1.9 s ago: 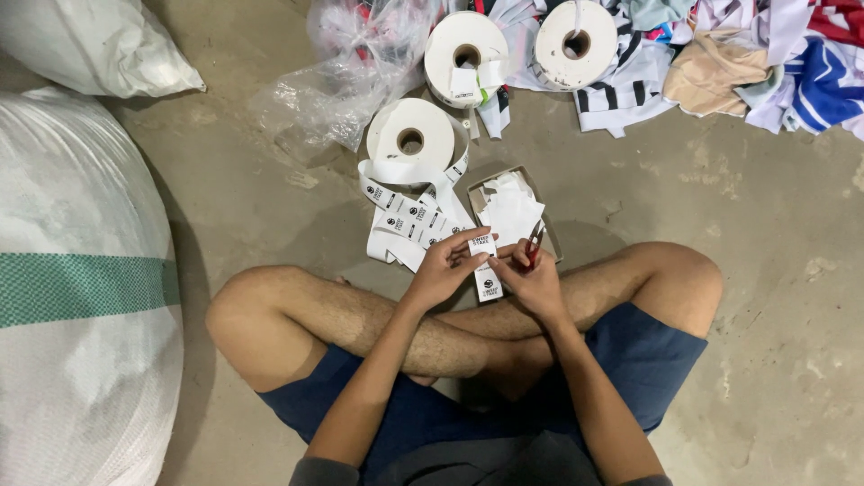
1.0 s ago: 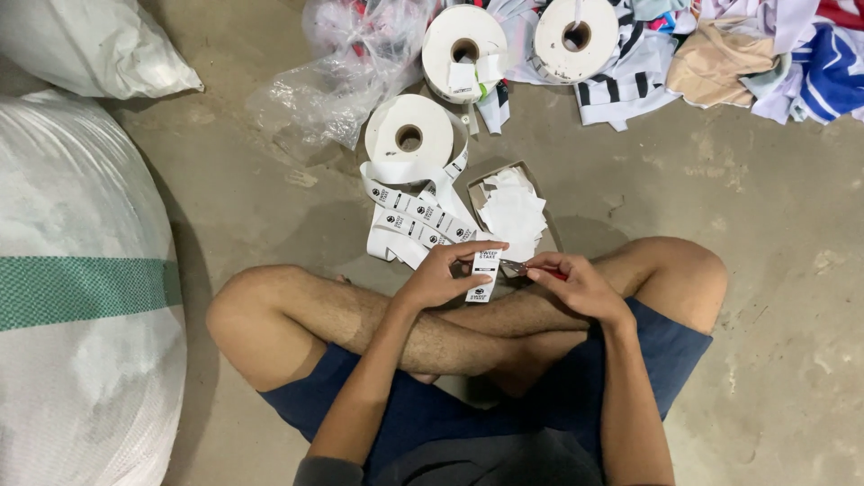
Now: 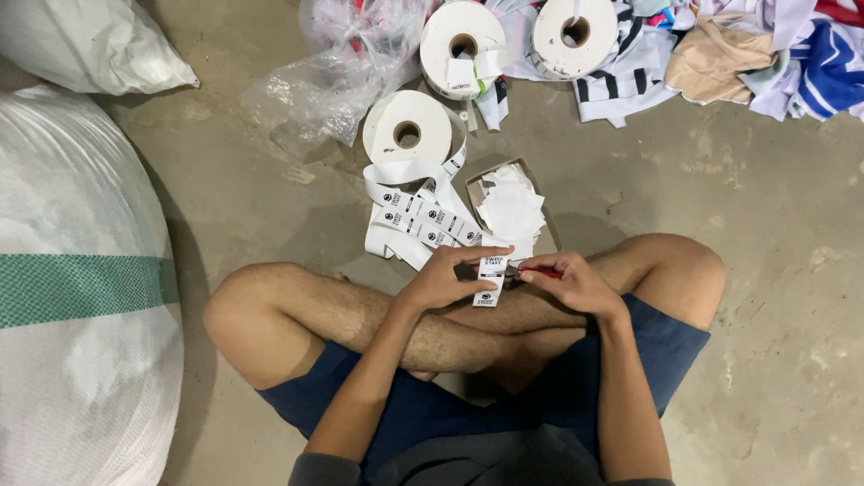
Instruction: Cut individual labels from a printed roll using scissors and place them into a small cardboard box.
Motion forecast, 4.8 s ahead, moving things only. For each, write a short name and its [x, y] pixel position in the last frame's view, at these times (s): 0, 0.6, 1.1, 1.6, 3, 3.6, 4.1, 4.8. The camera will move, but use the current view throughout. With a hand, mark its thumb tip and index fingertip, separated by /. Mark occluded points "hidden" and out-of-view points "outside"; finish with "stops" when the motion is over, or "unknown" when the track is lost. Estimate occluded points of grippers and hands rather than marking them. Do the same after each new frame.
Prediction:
red-handled thread snips: [531, 271] [529, 271] [529, 272] [528, 273] [530, 274] [533, 274] [547, 241] [551, 232]
left hand: [498, 290]/[509, 248] [500, 291]/[512, 251] [500, 291]/[513, 251] [501, 293]/[515, 253] [507, 295]/[521, 253] [506, 297]/[520, 255] [505, 281]/[506, 222] [460, 235]/[466, 217]
right hand: [519, 275]/[509, 276] [519, 275]/[509, 275] [519, 276]/[509, 279] [518, 279]/[509, 279] [514, 278]/[508, 283] [510, 279]/[504, 284] [505, 263]/[542, 261] [520, 232]/[529, 235]

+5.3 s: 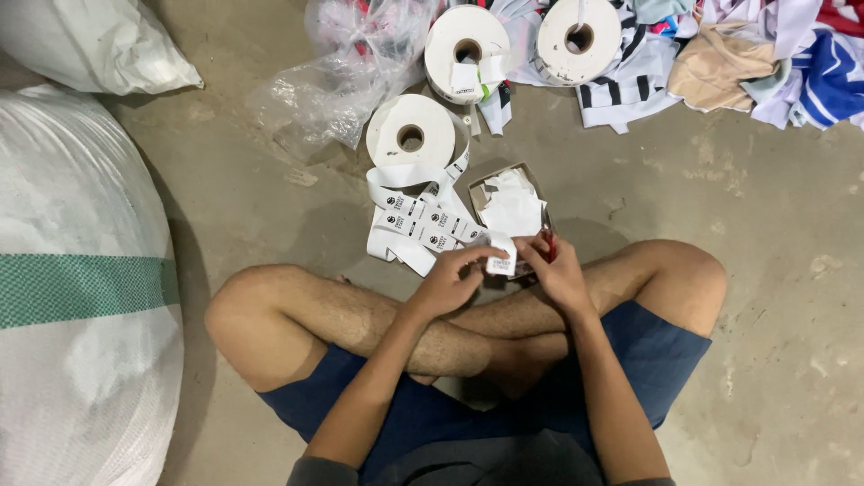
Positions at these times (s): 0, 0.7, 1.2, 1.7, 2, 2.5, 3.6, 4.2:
red-handled thread snips: [548, 239] [557, 232] [543, 240] [542, 238] [543, 238] [534, 243] [557, 228] [588, 226]
left hand: [481, 270]/[509, 257] [471, 277]/[477, 249] [458, 238]/[471, 228] [460, 237]/[468, 212] [470, 250]/[484, 244] [460, 235]/[463, 241] [427, 211]/[419, 226] [448, 262]/[440, 196]
right hand: [513, 237]/[539, 254] [516, 252]/[550, 249] [508, 267]/[543, 261] [510, 262]/[542, 257] [510, 263]/[543, 257] [505, 273]/[538, 264] [517, 247]/[551, 250] [539, 228]/[572, 245]

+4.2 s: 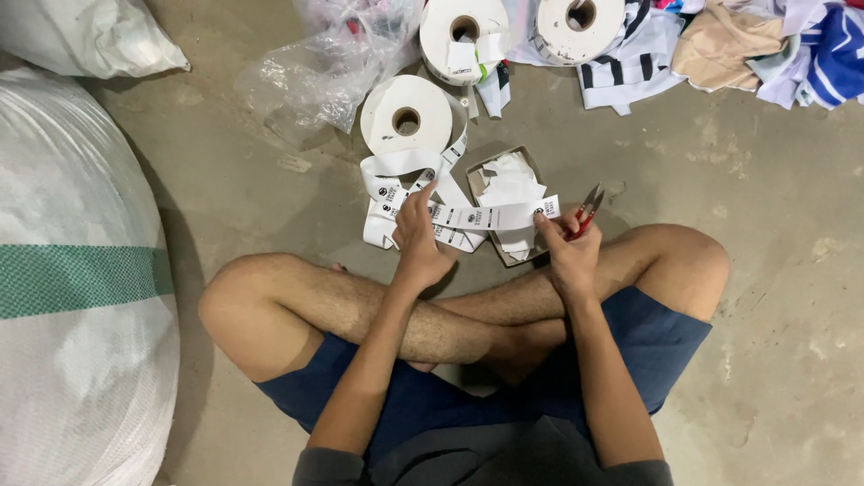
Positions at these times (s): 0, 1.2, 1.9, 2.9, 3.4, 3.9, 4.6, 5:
red-handled thread snips: [587, 213] [605, 210] [605, 211] [521, 238] [545, 223] [522, 239] [510, 246] [532, 222]
left hand: [444, 252]/[436, 184] [489, 260]/[484, 262] [478, 284]/[475, 283] [494, 265]/[495, 263] [494, 252]/[491, 202] [455, 214]/[452, 194] [445, 210]/[435, 182] [441, 218]/[441, 200]
right hand: [537, 216]/[571, 233] [562, 203]/[584, 230] [563, 202]/[586, 228] [500, 255]/[522, 258] [508, 232]/[542, 245] [487, 256]/[525, 262] [473, 264]/[515, 268] [509, 230]/[524, 227]

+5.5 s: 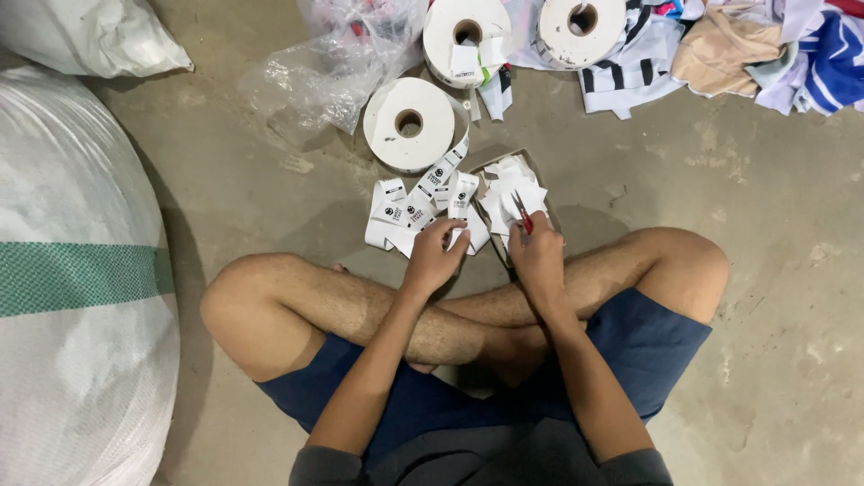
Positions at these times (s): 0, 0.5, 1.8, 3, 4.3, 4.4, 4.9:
red-handled thread snips: [524, 216] [525, 232] [589, 220] [520, 222] [527, 227] stops
white printed label strip: [440, 207] [446, 208] [439, 202] [446, 204] [458, 214] stops
left hand: [468, 231]/[467, 224] [472, 228]/[473, 225] [466, 224]/[467, 209] [454, 229]/[439, 183] [456, 216]/[451, 186] [454, 214]/[449, 185] [451, 213]/[443, 183]
right hand: [516, 228]/[526, 232] [489, 245]/[525, 255] [553, 207]/[576, 232] [508, 230]/[520, 234] [490, 251]/[522, 248] stops

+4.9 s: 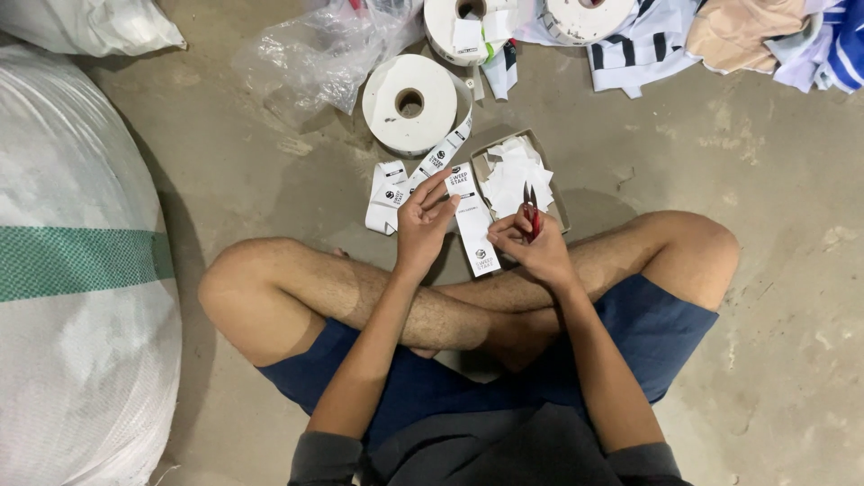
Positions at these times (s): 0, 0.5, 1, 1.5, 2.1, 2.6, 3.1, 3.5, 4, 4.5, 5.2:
red-handled thread snips: [531, 213] [543, 206] [543, 205] [535, 209] [545, 230] [534, 219] stops
white printed label strip: [460, 197] [439, 190] [441, 197] [437, 194] stops
left hand: [454, 198]/[445, 167] [475, 219]/[469, 180] [486, 225]/[496, 201] [483, 230]/[492, 199] [483, 235]/[492, 202] [497, 236]/[495, 223] [502, 237]/[506, 210] [497, 233]/[501, 225] [497, 231]/[502, 224] stops
right hand: [491, 237]/[525, 232] [502, 219]/[534, 224] [499, 222]/[534, 224] [543, 205]/[536, 230] [524, 231]/[518, 223] [507, 229]/[509, 229] stops

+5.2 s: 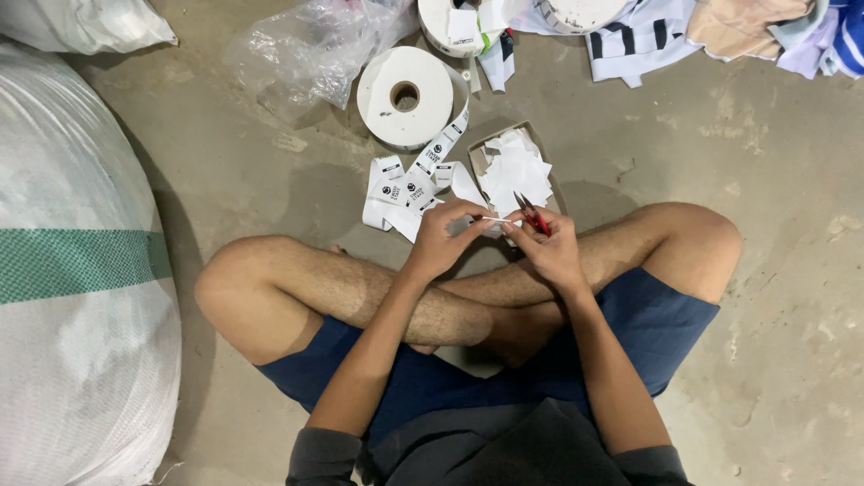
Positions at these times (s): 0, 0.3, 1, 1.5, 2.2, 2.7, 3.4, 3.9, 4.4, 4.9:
red-handled thread snips: [532, 215] [532, 214] [532, 215] [531, 217] [527, 218] [505, 226] [507, 224] [509, 229] [506, 232] [501, 235]
left hand: [492, 222]/[496, 213] [490, 221]/[495, 215] [490, 223]/[494, 215] [492, 225]/[495, 221] [496, 227]/[500, 221] [458, 196]/[461, 190] [473, 206]/[473, 200] [486, 219]/[489, 213] [483, 225]/[487, 221] [482, 228]/[486, 222]
right hand: [505, 227]/[508, 221] [505, 227]/[508, 221] [507, 223]/[508, 222] [505, 227]/[507, 223] [505, 228]/[505, 225] [520, 214]/[509, 253] [522, 214]/[516, 250] [521, 218]/[507, 248] [519, 225]/[509, 250] [516, 234]/[513, 254]

